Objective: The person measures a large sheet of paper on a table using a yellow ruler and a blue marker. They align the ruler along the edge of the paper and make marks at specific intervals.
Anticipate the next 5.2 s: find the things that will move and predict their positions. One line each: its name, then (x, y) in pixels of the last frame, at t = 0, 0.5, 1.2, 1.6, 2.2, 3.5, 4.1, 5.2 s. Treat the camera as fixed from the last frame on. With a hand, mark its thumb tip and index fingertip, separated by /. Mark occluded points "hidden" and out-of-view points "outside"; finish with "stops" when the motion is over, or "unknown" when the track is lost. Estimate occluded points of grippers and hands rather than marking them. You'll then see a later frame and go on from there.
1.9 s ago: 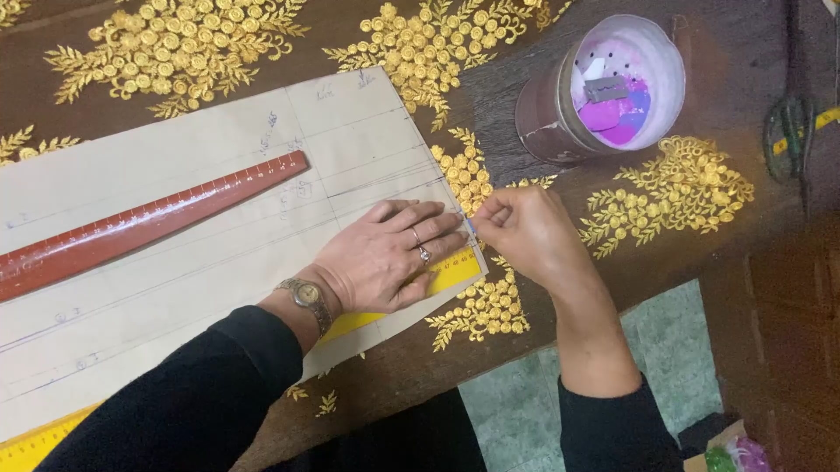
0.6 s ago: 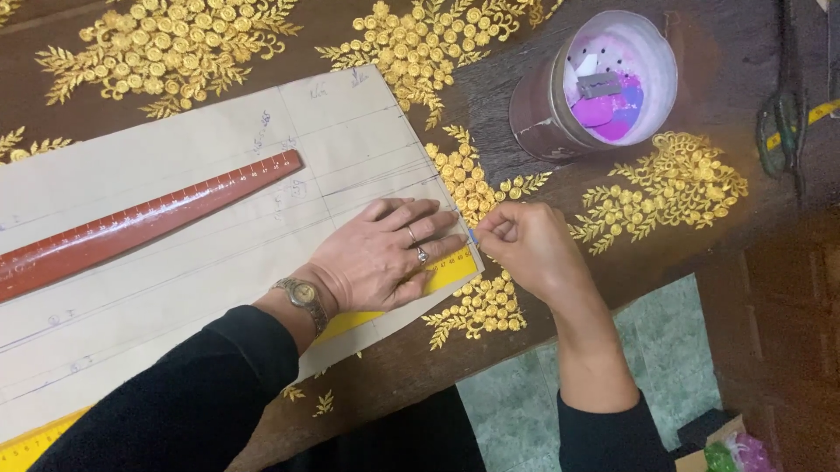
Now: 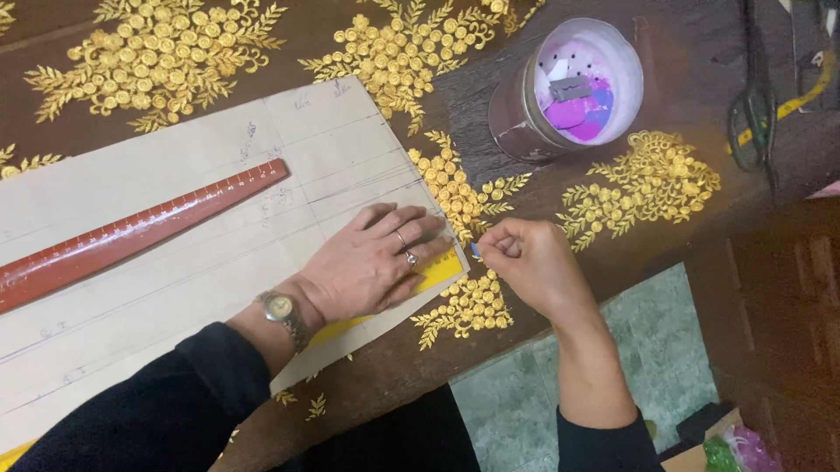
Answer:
yellow straight ruler: (335, 329) (68, 433) (84, 425) (85, 423) (107, 415) (126, 404) (126, 405) (481, 265)
left hand: (419, 277)/(449, 239) (432, 284)/(457, 271) (427, 287)/(461, 268) (427, 290)/(465, 268) (429, 288)/(460, 271) (433, 292)/(463, 272) (433, 290)/(461, 275) (461, 256)/(460, 265)
right hand: (485, 254)/(483, 251) (475, 248)/(475, 247) (471, 248)/(473, 251) (479, 258)/(479, 261) (476, 257)/(475, 261) (485, 272)/(486, 271) (482, 272)/(480, 272) (491, 284)/(487, 279)

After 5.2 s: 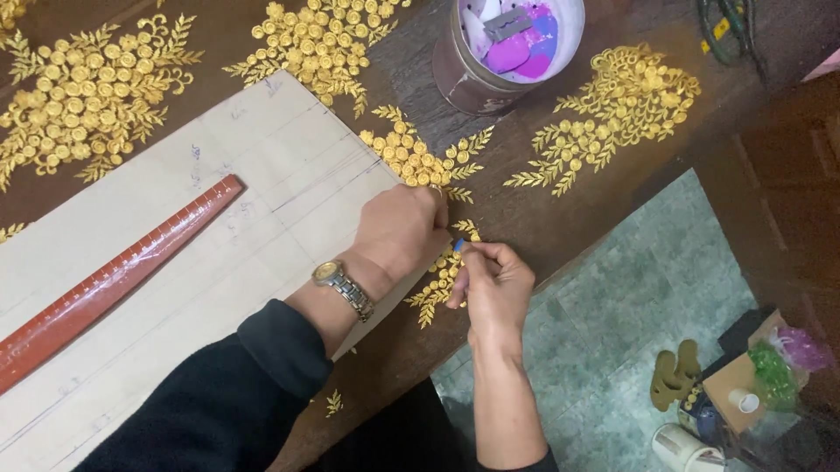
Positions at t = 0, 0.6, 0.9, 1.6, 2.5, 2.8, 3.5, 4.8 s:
yellow straight ruler: (454, 232) (0, 1) hidden hidden hidden hidden hidden hidden
left hand: (432, 228)/(432, 238) (436, 236)/(436, 234) (439, 233)/(437, 234) (433, 234)/(438, 237) (433, 247)/(442, 240) (433, 246)/(444, 239) (428, 243)/(445, 238) (416, 248)/(435, 244)
right hand: (466, 250)/(462, 245) (461, 251)/(456, 244) (460, 251)/(455, 245) (458, 254)/(456, 251) (447, 264)/(441, 260) (451, 262)/(446, 258) (447, 271)/(439, 267) (447, 273)/(439, 268)

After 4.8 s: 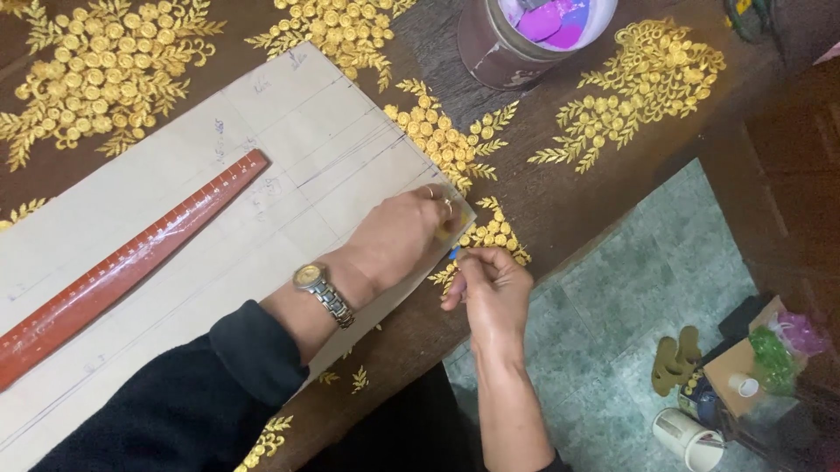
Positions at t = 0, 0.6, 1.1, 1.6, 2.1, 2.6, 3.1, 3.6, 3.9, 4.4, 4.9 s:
left hand: (432, 236)/(450, 232) (438, 248)/(450, 242) (432, 250)/(450, 242) (429, 253)/(453, 239) (421, 255)/(457, 240) (421, 256)/(457, 235) (420, 254)/(452, 240) (419, 273)/(438, 265) (417, 276)/(434, 265) (417, 273)/(436, 266) (416, 276)/(442, 261)
right hand: (464, 261)/(456, 255) (463, 259)/(458, 255) (457, 264)/(452, 259) (458, 265)/(451, 260) (449, 274)/(444, 269) (448, 272)/(444, 269) (444, 285)/(440, 282) (443, 282)/(438, 280) (443, 284)/(438, 280) (438, 290)/(435, 285) (434, 292)/(432, 290)

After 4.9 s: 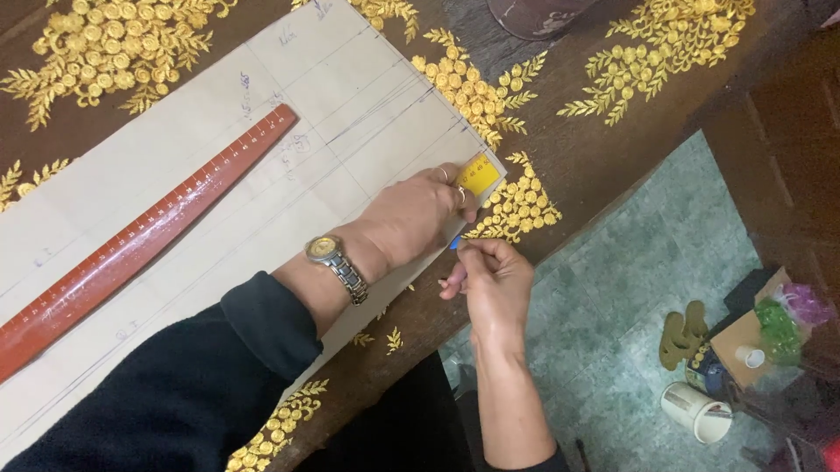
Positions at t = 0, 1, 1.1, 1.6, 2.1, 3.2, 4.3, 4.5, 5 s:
left hand: (442, 235)/(467, 219) (437, 242)/(466, 216) (439, 239)/(467, 211) (437, 240)/(470, 211) (435, 248)/(473, 207) (430, 250)/(441, 246) (417, 270)/(435, 257) stops
right hand: (463, 247)/(460, 246) (458, 256)/(452, 254) (457, 254)/(453, 253) (447, 267)/(443, 266) (451, 261)/(446, 260) (462, 274)/(455, 274) (437, 281)/(434, 277) (435, 281)/(433, 276) (432, 288)/(429, 284)

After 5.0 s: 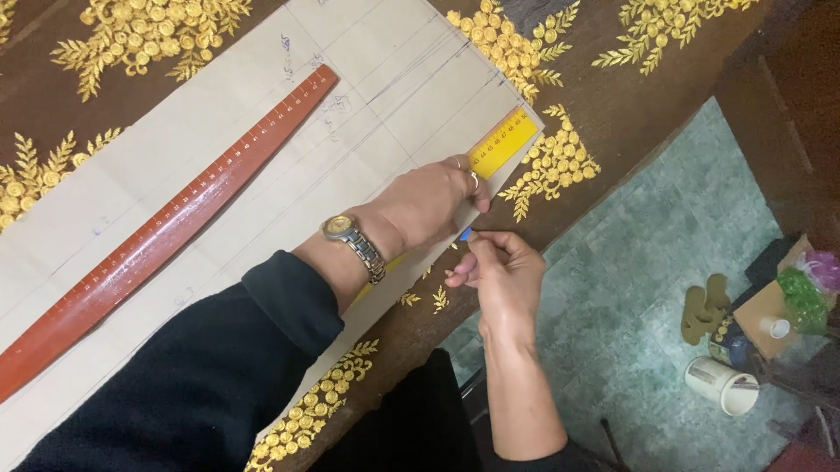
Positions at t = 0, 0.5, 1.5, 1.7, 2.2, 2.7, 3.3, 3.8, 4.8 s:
left hand: (453, 229)/(475, 214) (453, 234)/(477, 212) (447, 238)/(481, 200) (446, 238)/(482, 201) (443, 245)/(485, 196) (440, 245)/(485, 195) (443, 243)/(492, 195) (361, 266)/(356, 225) (244, 427)/(225, 393)
right hand: (474, 238)/(469, 236) (467, 243)/(462, 241) (459, 248)/(453, 247) (452, 261)/(448, 260) (458, 251)/(454, 250) (450, 264)/(445, 263) (438, 273)/(434, 274) (532, 230)/(531, 223) (562, 121)/(564, 117)

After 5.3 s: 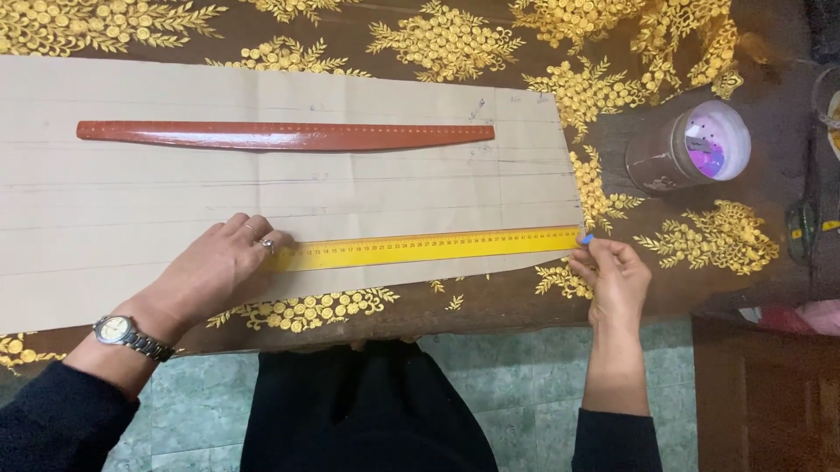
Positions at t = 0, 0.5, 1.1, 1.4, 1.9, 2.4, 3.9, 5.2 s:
left hand: (258, 270)/(275, 252) (236, 265)/(281, 241) (160, 310)/(195, 266) (123, 315)/(167, 275) (119, 320)/(158, 278) (119, 318)/(157, 276) (122, 333)/(158, 287) (410, 270)/(395, 259)
right hand: (592, 242)/(595, 243) (586, 240)/(587, 242) (550, 242)/(550, 249) (534, 244)/(533, 250) (508, 250)/(508, 255) (509, 250)/(509, 256) (508, 251)/(509, 257) (479, 288)/(477, 289)

